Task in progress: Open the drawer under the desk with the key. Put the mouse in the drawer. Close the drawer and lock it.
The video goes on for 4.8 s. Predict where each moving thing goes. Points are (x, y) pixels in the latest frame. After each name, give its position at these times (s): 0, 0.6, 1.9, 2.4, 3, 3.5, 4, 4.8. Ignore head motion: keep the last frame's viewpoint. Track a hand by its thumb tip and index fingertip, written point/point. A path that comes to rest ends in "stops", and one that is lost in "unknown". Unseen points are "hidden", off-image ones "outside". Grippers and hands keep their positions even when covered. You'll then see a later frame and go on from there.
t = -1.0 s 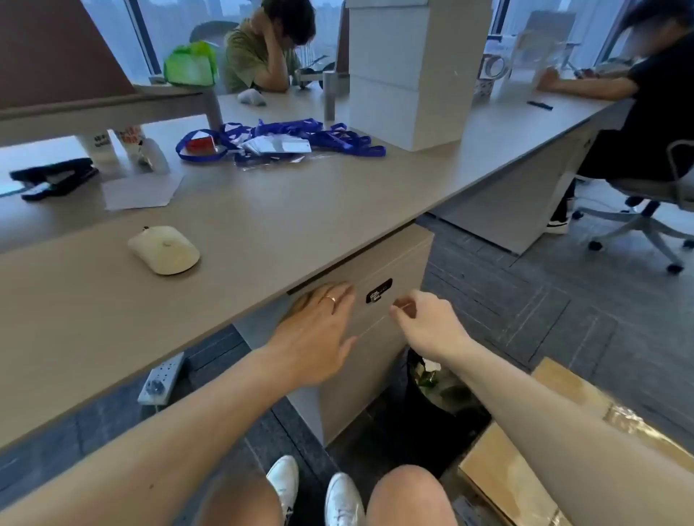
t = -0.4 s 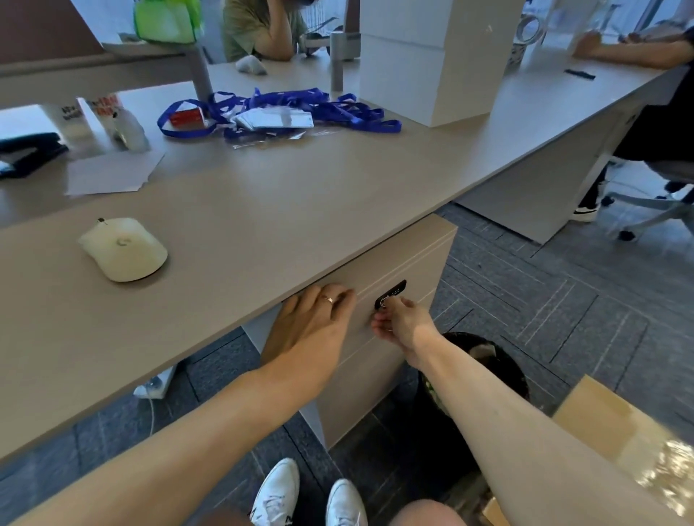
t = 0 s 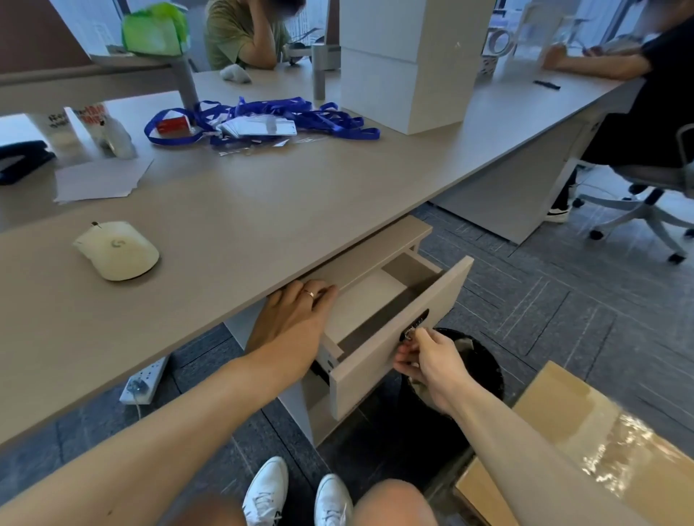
white computer mouse: (117, 251) (117, 251) (81, 246) (328, 215) (381, 325) (368, 325) (382, 337) (382, 337)
light wooden drawer: (386, 323) (419, 351) (407, 345) (407, 345) (407, 345) (407, 345) (407, 345) (386, 322)
small metal key: (410, 335) (466, 380) hidden (464, 377) (464, 377) (464, 377) (464, 377) (407, 335)
left hand: (298, 340)/(335, 276) (340, 331)/(337, 282) (57, 305)/(39, 273) (205, 299)/(197, 249) (356, 337)/(338, 270) (353, 337)/(337, 273) (365, 347)/(342, 277) (381, 351)/(340, 284)
right hand: (414, 333)/(405, 341) (467, 378)/(459, 389) (87, 261)/(97, 220) (323, 236)/(344, 192) (402, 344)/(400, 294) (378, 346)/(373, 314) (452, 310)/(489, 269) (409, 301)/(421, 293)

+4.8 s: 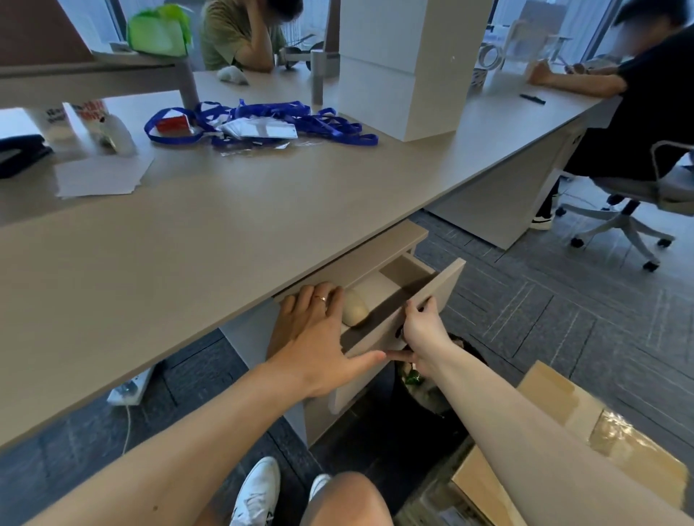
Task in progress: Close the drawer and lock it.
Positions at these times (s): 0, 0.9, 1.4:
light wooden drawer: (388, 321) (364, 302) (367, 301)
small metal key: (407, 334) (365, 299) (365, 298)
left hand: (385, 348)/(343, 284) (310, 322)/(333, 294) (310, 319)/(334, 293)
right hand: (408, 302)/(419, 294) (367, 284)/(368, 269) (367, 289)/(378, 273)

